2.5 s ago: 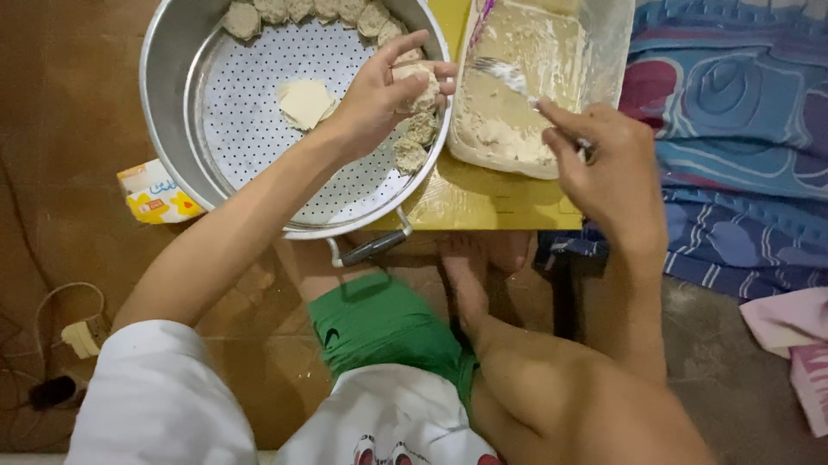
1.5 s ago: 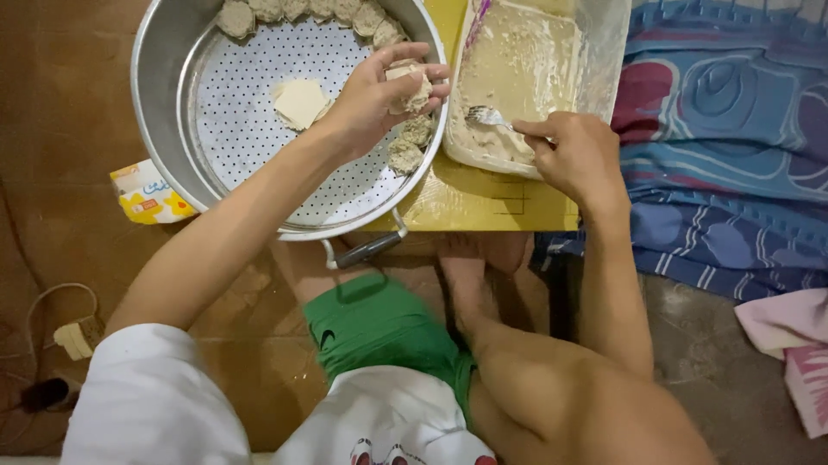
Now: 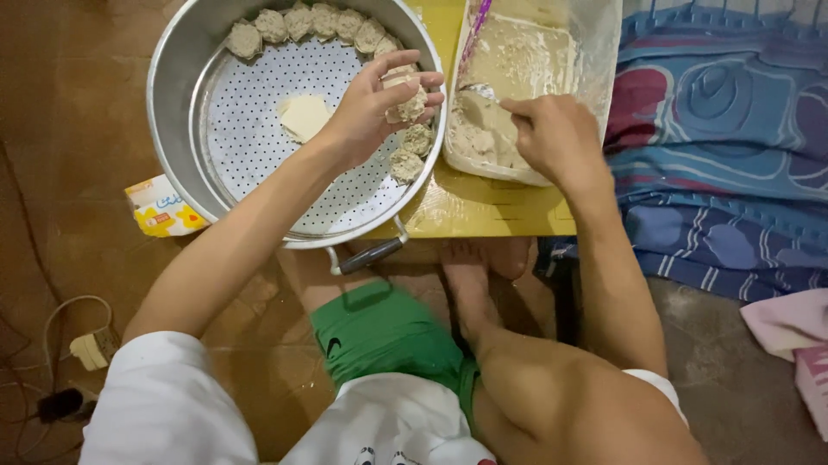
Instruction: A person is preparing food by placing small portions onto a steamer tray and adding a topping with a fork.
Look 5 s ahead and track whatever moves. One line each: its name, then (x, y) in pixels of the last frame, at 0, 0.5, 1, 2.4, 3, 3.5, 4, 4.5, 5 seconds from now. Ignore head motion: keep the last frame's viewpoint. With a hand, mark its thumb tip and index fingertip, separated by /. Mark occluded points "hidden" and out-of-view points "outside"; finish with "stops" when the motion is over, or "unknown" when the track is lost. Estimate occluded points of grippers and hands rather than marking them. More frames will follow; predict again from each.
metal fork: (498, 101) (505, 127) (504, 128) (447, 128) (497, 99) (519, 139) (504, 135) (504, 126) (466, 114)
left hand: (413, 87)/(416, 55) (413, 85)/(413, 54) (414, 88)/(416, 57) (398, 84)/(408, 46) (399, 84)/(414, 48) (402, 84)/(418, 59) (410, 83)/(433, 68) (411, 84)/(435, 69) (405, 69)/(442, 73)
right hand: (520, 120)/(510, 104) (546, 151)/(524, 136) (527, 135)/(517, 129) (496, 164)/(458, 136) (533, 138)/(511, 113) (556, 162)/(538, 142) (537, 160)/(520, 142) (536, 153)/(520, 133) (504, 155)/(478, 123)

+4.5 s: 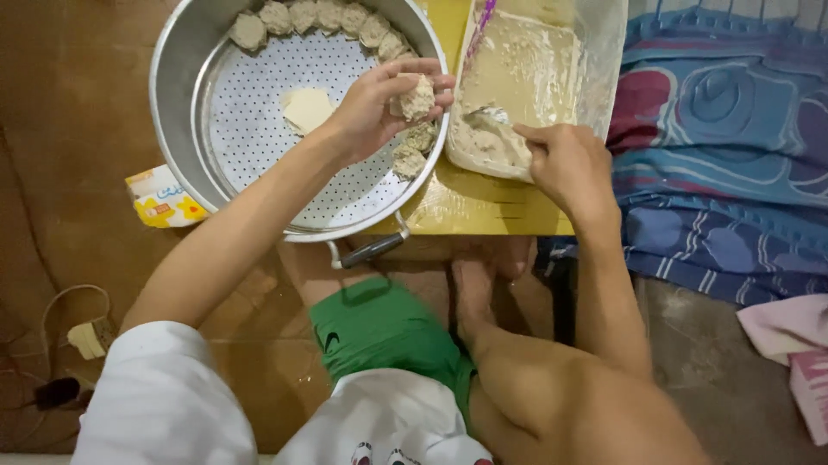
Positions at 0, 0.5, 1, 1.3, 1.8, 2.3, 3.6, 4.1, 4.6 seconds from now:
metal fork: (510, 124) (473, 110) (468, 119) (449, 113) (450, 120) (449, 110) (444, 121) (449, 112) (445, 124)
filled dumpling: (414, 97) (419, 100) (419, 101) (410, 93) (402, 79) (396, 82) (392, 88) (398, 90) (394, 79)
left hand: (417, 80)/(441, 64) (411, 64)/(449, 69) (414, 83)/(427, 48) (402, 67)/(423, 43) (391, 64)/(420, 46) (386, 59)/(403, 52) (388, 57)/(402, 61) (394, 57)/(409, 66) (386, 43)/(409, 48)
right hand: (542, 151)/(525, 131) (509, 153)/(484, 120) (508, 162)/(482, 129) (486, 161)/(461, 129) (494, 162)/(462, 130) (483, 158)/(458, 120) (483, 161)/(455, 125) (483, 161)/(458, 120) (486, 172)/(456, 131)

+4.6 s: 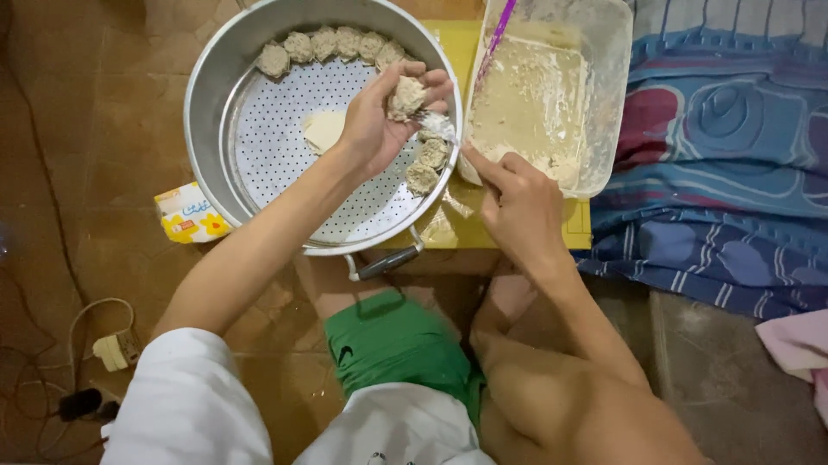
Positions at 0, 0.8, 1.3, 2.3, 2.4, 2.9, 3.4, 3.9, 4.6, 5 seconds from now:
metal fork: (455, 139) (438, 139) (451, 135) (446, 150) (447, 151) (449, 152) (473, 129) (441, 154) (449, 144) (461, 131)
filled dumpling: (406, 98) (399, 95) (398, 94) (402, 137) (399, 137) (400, 128) (412, 105) (395, 117) (403, 106) (405, 103)
left hand: (399, 65)/(421, 69) (388, 71)/(401, 71) (394, 68)/(414, 73) (389, 62)/(422, 135) (389, 62)/(419, 138) (385, 60)/(420, 126) (400, 73)/(436, 83) (365, 66)/(403, 101) (396, 72)/(412, 88) (397, 72)/(415, 78)
right hand: (495, 185)/(466, 147) (467, 186)/(447, 148) (490, 174)/(459, 139) (492, 195)/(454, 154) (494, 190)/(459, 158) (494, 190)/(461, 161) (510, 171)/(485, 137) (473, 192)/(449, 163) (492, 181)/(458, 148) (498, 170)/(474, 139)

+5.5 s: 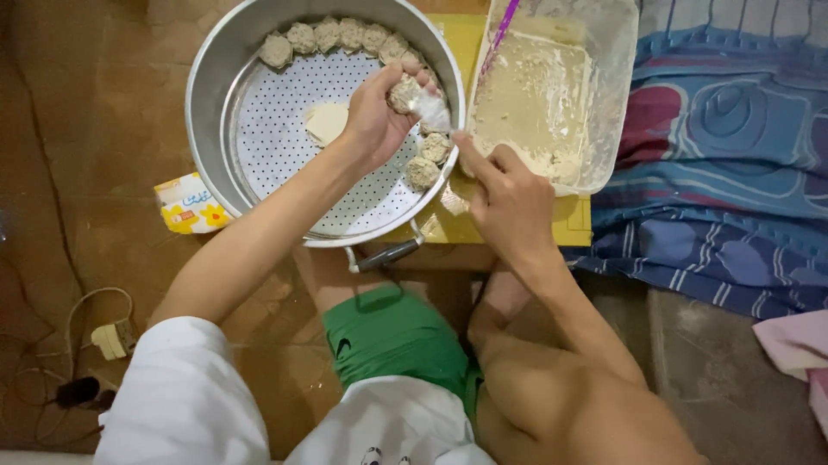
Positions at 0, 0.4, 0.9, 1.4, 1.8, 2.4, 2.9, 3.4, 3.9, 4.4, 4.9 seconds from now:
metal fork: (448, 128) (440, 136) (452, 118) (460, 125) (462, 122) (457, 128) (466, 139) (463, 143) (471, 123) (452, 137) (448, 139)
filled dumpling: (405, 96) (405, 94) (409, 99) (414, 86) (413, 88) (407, 103) (408, 119) (408, 105) stops
left hand: (400, 69)/(415, 66) (400, 68)/(417, 71) (399, 61)/(422, 80) (403, 72)/(423, 48) (394, 48)/(429, 67) (399, 59)/(422, 89) (405, 54)/(431, 117) (398, 53)/(423, 96) (402, 61)/(420, 83) stops
right hand: (487, 180)/(457, 132) (468, 183)/(446, 142) (486, 168)/(461, 122) (497, 173)/(474, 138) (497, 167)/(471, 131) (500, 165)/(469, 131) (513, 171)/(477, 145) (510, 178)/(474, 153) (511, 165)/(484, 128) (491, 186)/(462, 143) (489, 181)/(460, 145)

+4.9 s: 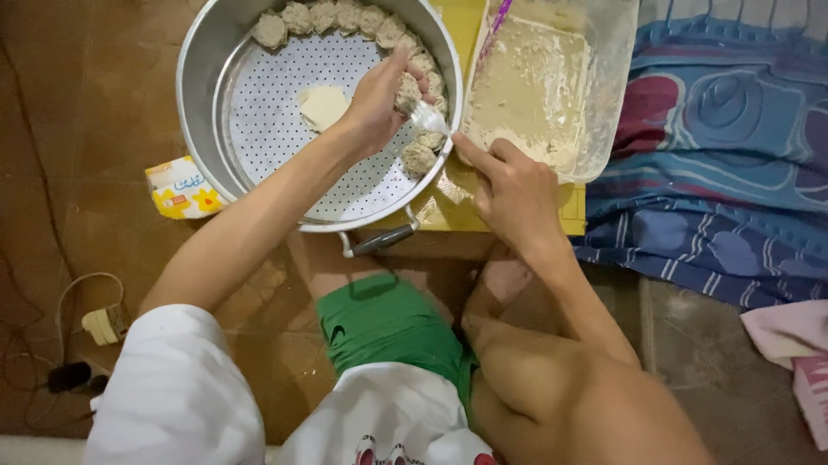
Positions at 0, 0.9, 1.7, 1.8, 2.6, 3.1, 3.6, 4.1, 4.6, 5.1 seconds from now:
metal fork: (446, 129) (468, 124) (453, 126) (459, 113) (518, 92) stops
filled dumpling: (406, 93) (408, 86) (402, 78) (385, 67) (253, 55) stops
left hand: (400, 47)/(419, 75) (397, 52)/(419, 53) (396, 55)/(413, 54) (379, 37)/(400, 47) (261, 68)/(250, 47) (255, 50)/(256, 36) (257, 67)/(263, 38) (324, 72)/(310, 31) (352, 57)/(342, 14) (359, 52)/(344, 19)
right hand: (487, 172)/(458, 135) (503, 165)/(478, 132) (497, 167)/(464, 130) (505, 157)/(473, 120) (536, 128)/(528, 100) (534, 125)/(521, 99) (535, 131)/(523, 101) stops

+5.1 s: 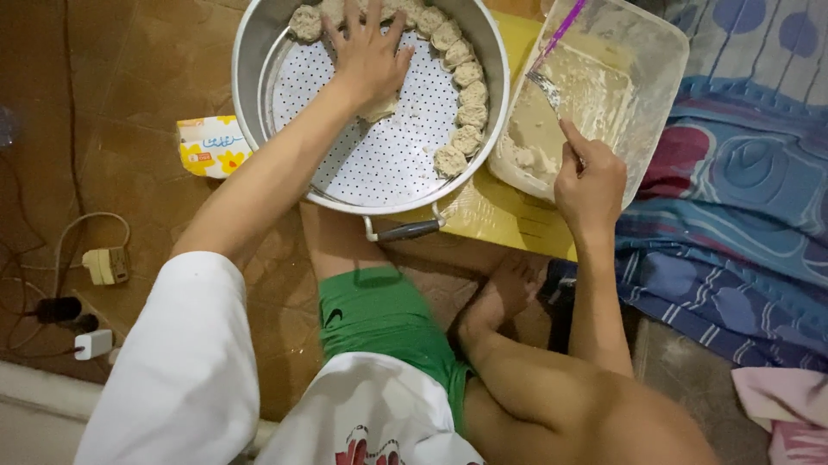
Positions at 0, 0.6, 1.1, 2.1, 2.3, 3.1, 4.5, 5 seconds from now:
metal fork: (559, 111) (560, 114) (561, 113) (560, 114) (561, 114) (560, 116) (560, 161) (555, 154)
square dumpling wrapper: (370, 93) (370, 93) (370, 93) (370, 93) (370, 93) (370, 93) (462, 44) (483, 89)
left hand: (409, 45)/(400, 12) (464, 76)/(450, 22) (460, 70)/(451, 28) (477, 86)/(465, 51) (476, 86)/(467, 51) (445, 140)/(457, 109) outside/(476, 19) (472, 92)/(489, 65)
right hand: (570, 151)/(564, 121) (573, 151)/(566, 122) (572, 152)/(566, 122) (572, 153)/(567, 123) (573, 152)/(568, 123) (571, 154)/(566, 125) (591, 183)/(576, 162) (583, 163)/(575, 151)

